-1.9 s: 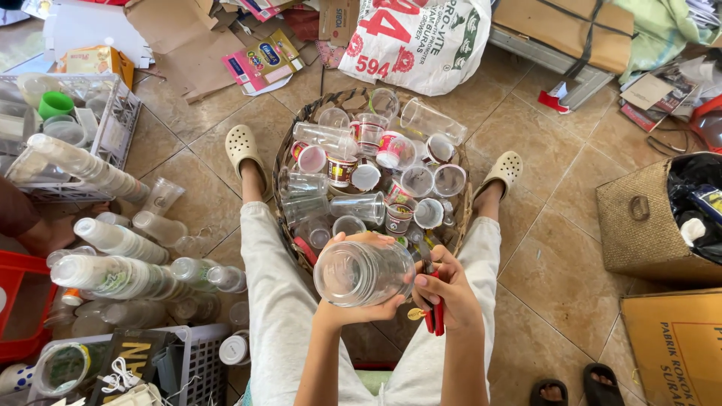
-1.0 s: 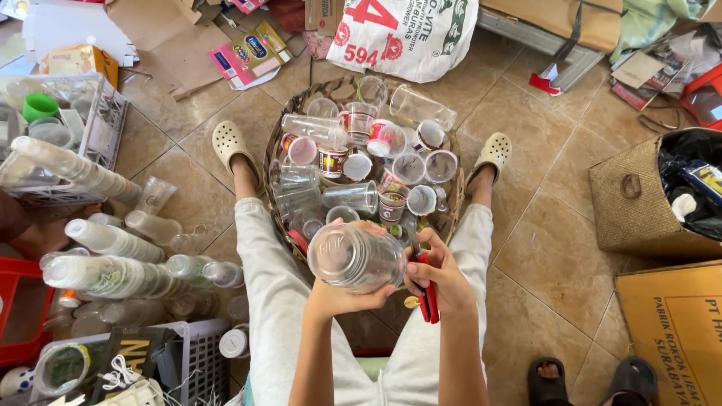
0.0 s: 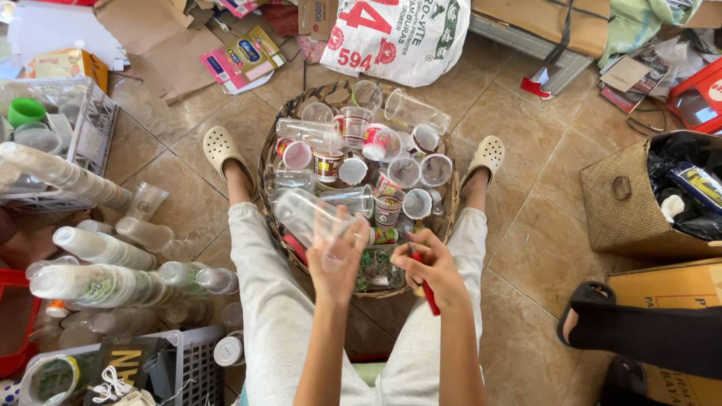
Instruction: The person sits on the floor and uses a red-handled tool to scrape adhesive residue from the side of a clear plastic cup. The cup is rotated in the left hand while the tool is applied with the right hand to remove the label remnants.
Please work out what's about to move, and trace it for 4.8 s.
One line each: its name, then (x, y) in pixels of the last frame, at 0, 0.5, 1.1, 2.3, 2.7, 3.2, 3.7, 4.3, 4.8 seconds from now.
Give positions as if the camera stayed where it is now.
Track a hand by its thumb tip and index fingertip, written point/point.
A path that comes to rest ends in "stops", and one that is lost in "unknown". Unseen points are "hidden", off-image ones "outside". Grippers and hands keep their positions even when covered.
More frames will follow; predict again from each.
clear plastic cup: (319, 226) (313, 223) (314, 254) (355, 246) (357, 231) (356, 230) (348, 238) (356, 226) (359, 224)
red-handled cutter tool: (423, 280) (395, 271) (419, 279) (434, 269) (413, 270) (400, 260) (398, 268) (404, 262) (405, 262)
left hand: (322, 241)/(327, 207) (313, 238)/(313, 207) (376, 259)/(308, 216) (409, 271)/(350, 210) (387, 261)/(348, 212) (388, 251)/(347, 214) (392, 257)/(331, 215) (363, 253)/(353, 211) (377, 249)/(356, 207)
right hand: (402, 264)/(414, 242) (376, 268)/(379, 255) (399, 271)/(397, 266) (420, 266)/(419, 271) (404, 269)/(406, 270) (395, 250)/(393, 258) (403, 254)/(401, 257) (386, 260)/(394, 262) (384, 260)/(393, 259)

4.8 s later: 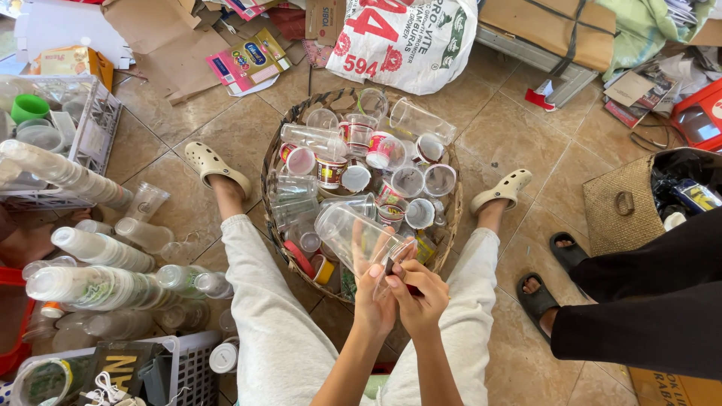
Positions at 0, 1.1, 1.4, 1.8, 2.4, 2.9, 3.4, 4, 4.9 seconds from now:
red-handled cutter tool: (407, 282) (409, 275) (407, 271) (405, 271) (414, 271) (466, 258) (416, 273) (417, 275) (411, 279)
left hand: (379, 269)/(358, 222) (372, 251)/(383, 223) (377, 257)/(363, 223) (372, 245)/(380, 224) (387, 261)/(361, 227) (347, 250)/(353, 220) (331, 249)/(380, 225) (356, 265)/(369, 225) (348, 270)/(372, 221)
right hand: (386, 279)/(395, 278) (389, 265)/(389, 267) (387, 261)/(385, 266) (386, 257)/(383, 263) (396, 257)/(396, 255) (455, 244)/(450, 244) (394, 259)/(394, 259) (395, 260)/(394, 259) (388, 264)/(391, 263)

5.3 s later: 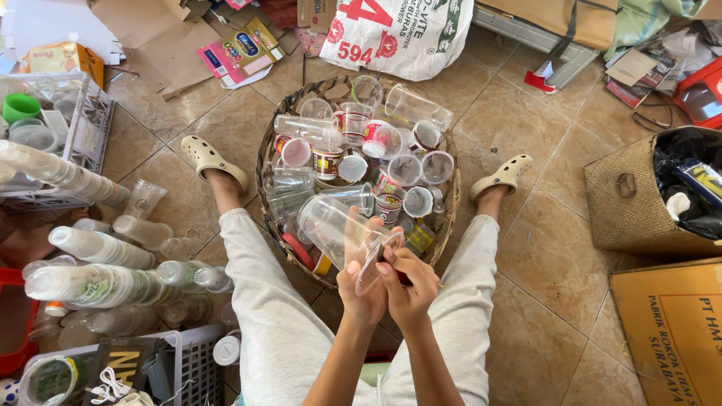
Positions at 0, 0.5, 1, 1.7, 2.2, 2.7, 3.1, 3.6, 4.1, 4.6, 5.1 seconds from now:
clear plastic cup: (343, 237) (340, 242) (339, 245) (301, 228) (292, 228) (306, 225) (322, 230) (338, 234) stops
red-handled cutter tool: (403, 274) (403, 270) (406, 269) (418, 266) (409, 263) (416, 259) (419, 266) (435, 274) (452, 269) (435, 274) (428, 273)
left hand: (355, 270)/(352, 210) (359, 274)/(347, 212) (355, 277)/(345, 213) (291, 233)/(316, 211) (276, 237)/(307, 214) (292, 242)/(315, 207) (287, 236)/(330, 207) (305, 231)/(346, 220) (308, 227)/(348, 224) (317, 224)/(356, 226) (314, 225)/(354, 227)
right hand: (382, 258)/(383, 263) (388, 255)/(384, 259) (388, 256)/(386, 265) (413, 245)/(407, 235) (381, 258)/(385, 242) (387, 254)/(392, 252) (403, 261)/(394, 242) (391, 268)/(386, 264) (419, 249)/(420, 257) (390, 265)/(389, 270) (385, 261)/(379, 260)

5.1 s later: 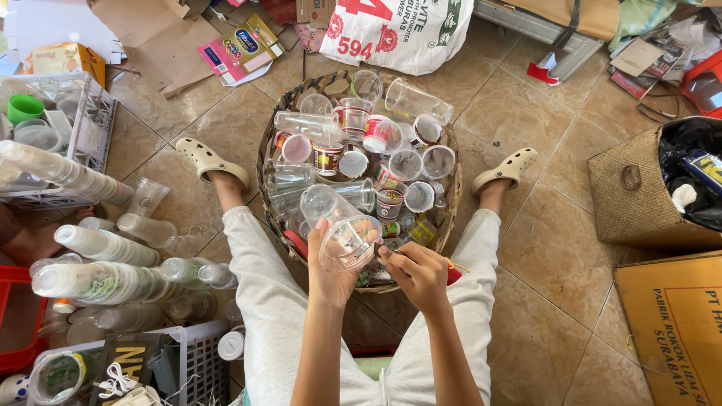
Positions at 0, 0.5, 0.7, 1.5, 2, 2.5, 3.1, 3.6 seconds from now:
clear plastic cup: (340, 227) (341, 227) (345, 229) (340, 229) (303, 228) (181, 290) (183, 325) (182, 301)
red-handled cutter tool: (426, 264) (429, 264) (431, 263) (426, 263) (417, 277) (411, 292) (407, 286) (398, 288)
left hand: (314, 218)/(354, 220) (320, 219)/(353, 223) (323, 220)/(357, 225) (324, 221)/(348, 225) (312, 225)/(285, 217) (225, 282)/(170, 281) (202, 317)/(148, 322) (199, 299)/(151, 299)
right hand: (385, 253)/(378, 252) (385, 252)/(380, 250) (388, 249)/(383, 250) (387, 251)/(381, 253) (376, 265)/(375, 259) (366, 276)/(362, 271) (361, 275)/(362, 270) (357, 279)/(360, 274)

